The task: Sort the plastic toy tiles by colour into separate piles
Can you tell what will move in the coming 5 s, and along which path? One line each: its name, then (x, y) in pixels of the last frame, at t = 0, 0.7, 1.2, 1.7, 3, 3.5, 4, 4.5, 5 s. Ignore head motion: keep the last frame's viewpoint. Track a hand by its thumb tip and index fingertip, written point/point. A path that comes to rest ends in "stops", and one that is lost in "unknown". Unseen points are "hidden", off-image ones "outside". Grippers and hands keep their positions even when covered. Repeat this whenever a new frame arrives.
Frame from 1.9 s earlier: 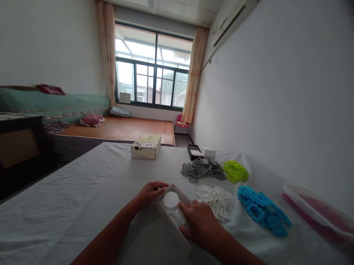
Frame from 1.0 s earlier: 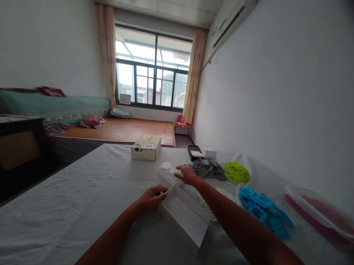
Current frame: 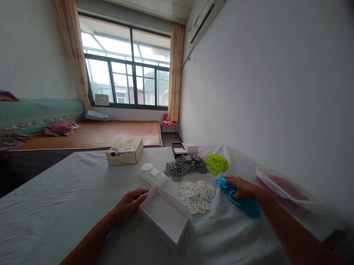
bunch of blue tiles: (231, 190) (234, 189) (236, 186) (226, 171) (164, 212) stops
bunch of blue tiles: hidden hidden hidden (232, 197) (232, 197) (233, 192) (231, 188) (234, 184) (177, 197)
left hand: (148, 195)/(153, 192) (148, 194)/(153, 192) (148, 194)/(153, 193) (147, 196)/(153, 196) (147, 195)/(153, 195) (148, 194)/(154, 193) (148, 194)/(154, 194) (148, 194)/(153, 196) (148, 196)/(152, 200)
right hand: (236, 197)/(224, 181) (238, 193)/(227, 183) (241, 187)/(232, 180) (229, 174)/(223, 169) (207, 183)/(205, 174) (233, 198)/(230, 183) (235, 196)/(226, 180) (236, 190)/(232, 171) (172, 208)/(171, 180)

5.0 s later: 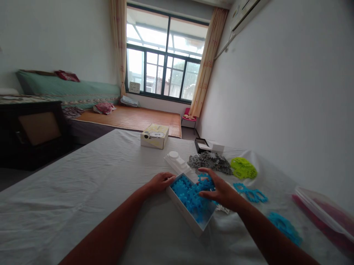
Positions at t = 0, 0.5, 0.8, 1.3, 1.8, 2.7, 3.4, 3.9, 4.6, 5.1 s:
bunch of blue tiles: (206, 187) (190, 198) (190, 198) (190, 198) (190, 198) (190, 198) hidden hidden hidden hidden
bunch of blue tiles: (285, 227) (285, 227) (285, 227) (285, 227) (285, 227) (213, 190) (192, 200) stops
bunch of blue tiles: (251, 194) (251, 194) (251, 194) (251, 194) (251, 194) (251, 194) (251, 194) (251, 194) (243, 186) (245, 182)
left hand: (177, 178)/(178, 183) (177, 178)/(178, 183) (177, 177)/(178, 183) (177, 178)/(177, 184) (178, 177)/(180, 181) (177, 177)/(176, 185) (183, 190)/(187, 185) (177, 174)/(180, 173) (174, 173)/(177, 172) (174, 173)/(178, 173)
right hand: (203, 195)/(201, 170) (198, 197)/(192, 184) (199, 199)/(189, 193) (195, 195)/(191, 192) (266, 221)/(258, 196) (210, 190)/(208, 187) (200, 204)/(194, 198) (242, 183)/(241, 177) (244, 187)/(242, 184) (241, 180)/(243, 179)

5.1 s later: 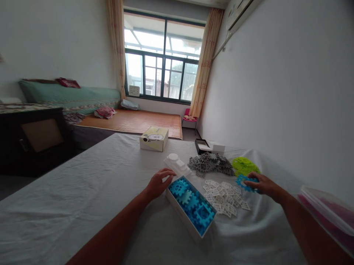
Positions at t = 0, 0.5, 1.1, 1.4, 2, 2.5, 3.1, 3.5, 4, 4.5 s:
white moulded plastic insert: (178, 164) (178, 164) (178, 164) (178, 164) (178, 164) (176, 164) (192, 170) (187, 194) (190, 196) (206, 187)
shallow white cardboard box: (191, 208) (191, 208) (191, 208) (191, 208) (191, 208) (191, 208) (191, 208) (191, 208) (191, 208) (202, 199)
bunch of blue tiles: (247, 183) (190, 194) (191, 202) (192, 202) (189, 200) (191, 204) (191, 204) hidden hidden hidden
left hand: (173, 177)/(177, 176) (179, 183)/(184, 183) (181, 189)/(186, 188) (185, 193)/(189, 192) (182, 184)/(186, 185) (169, 170)/(174, 172) (168, 170)/(173, 173) (169, 171)/(174, 173) (169, 171)/(174, 174) (168, 170)/(171, 170)
right hand: (242, 181)/(244, 180) (194, 196)/(193, 185) (195, 218)/(192, 198) (198, 195)/(193, 190) (192, 218)/(189, 209) (179, 168)/(179, 161) (201, 181)/(198, 169) (197, 208)/(192, 193) (196, 225)/(201, 189) (221, 222)/(228, 183)

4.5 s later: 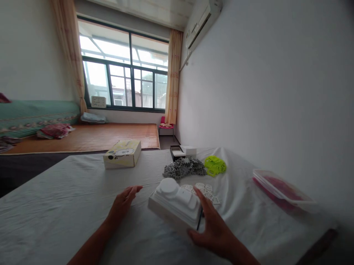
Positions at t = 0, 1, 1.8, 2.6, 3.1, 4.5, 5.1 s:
white moulded plastic insert: (177, 197) (231, 156) (234, 159) stops
shallow white cardboard box: (174, 211) (231, 162) (234, 165) stops
black cardboard box: (177, 153) (177, 153) (175, 154) (140, 177) (146, 205) (158, 215) (158, 215)
flat white rectangular lid: (179, 153) (179, 153) (176, 153) (141, 174) (150, 204) (237, 202) (237, 202)
bunch of white tiles: (205, 194) (205, 194) (205, 194) (205, 194) (205, 194) (197, 199) (199, 185)
left hand: (138, 189)/(142, 188) (141, 190)/(144, 193) (139, 190)/(146, 193) (125, 186)/(128, 182) (130, 190)/(131, 187) (141, 194)/(144, 189) (140, 195)/(144, 190)
right hand: (194, 229)/(197, 187) (228, 156)/(236, 150) (177, 156)/(177, 156) (146, 179)/(142, 178) (161, 215)/(151, 212) (192, 201)/(190, 195) (199, 183)/(198, 180)

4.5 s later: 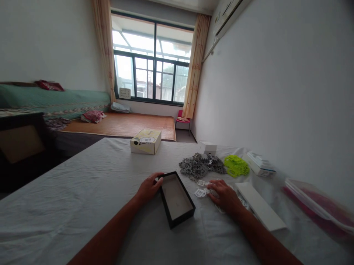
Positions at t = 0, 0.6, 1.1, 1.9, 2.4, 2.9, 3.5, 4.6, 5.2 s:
bunch of white tiles: (216, 194) (218, 180) (173, 192) (176, 199) (176, 199) (176, 199) hidden hidden hidden
bunch of white tiles: hidden (220, 202) (220, 202) (217, 199) (216, 198) (221, 190) (173, 192) (176, 199) (176, 199)
bunch of white tiles: hidden hidden hidden hidden (202, 192) (202, 192) (202, 192) (203, 189) (218, 194)
right hand: (211, 194)/(208, 189) (219, 179)/(218, 176) (168, 187)/(169, 180) (211, 204)/(209, 191) (210, 201)/(211, 196) (219, 189)/(218, 190) (165, 189)/(166, 185) (195, 192)/(199, 181) (216, 199)/(217, 186)

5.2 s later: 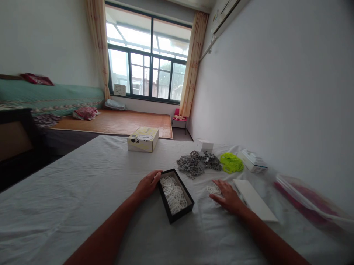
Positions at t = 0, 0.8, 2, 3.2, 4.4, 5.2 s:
flat white rectangular lid: (254, 199) (254, 199) (254, 199) (247, 194) (178, 191) (176, 191)
bunch of white tiles: (215, 190) (220, 182) (175, 193) (175, 193) hidden hidden
bunch of white tiles: (229, 200) (229, 200) (234, 204) (177, 197) hidden hidden
right hand: (213, 194)/(214, 182) (214, 180)/(215, 183) (232, 206)/(225, 202) (240, 197)/(239, 187) (178, 206)/(175, 193) (175, 207)/(182, 179)

